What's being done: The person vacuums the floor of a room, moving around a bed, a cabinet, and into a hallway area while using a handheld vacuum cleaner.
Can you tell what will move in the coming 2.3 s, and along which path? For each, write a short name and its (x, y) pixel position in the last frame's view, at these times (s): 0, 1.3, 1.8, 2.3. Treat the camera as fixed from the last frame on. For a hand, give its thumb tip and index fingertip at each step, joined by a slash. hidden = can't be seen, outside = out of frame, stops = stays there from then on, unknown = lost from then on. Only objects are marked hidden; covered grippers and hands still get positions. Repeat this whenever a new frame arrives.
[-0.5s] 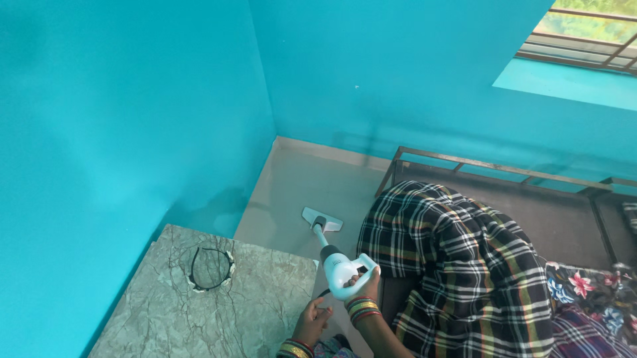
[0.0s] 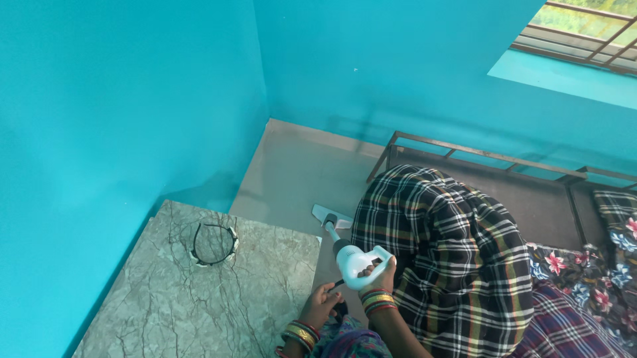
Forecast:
white stick vacuum cleaner: (348, 257) (377, 188) (386, 167) (380, 137)
left hand: (338, 295)/(334, 286) (377, 216)/(367, 217) (388, 202)/(373, 201) (393, 184)/(384, 189)
right hand: (394, 259)/(377, 265) (417, 192)/(402, 198) (418, 161)/(406, 171) (409, 126)/(401, 140)

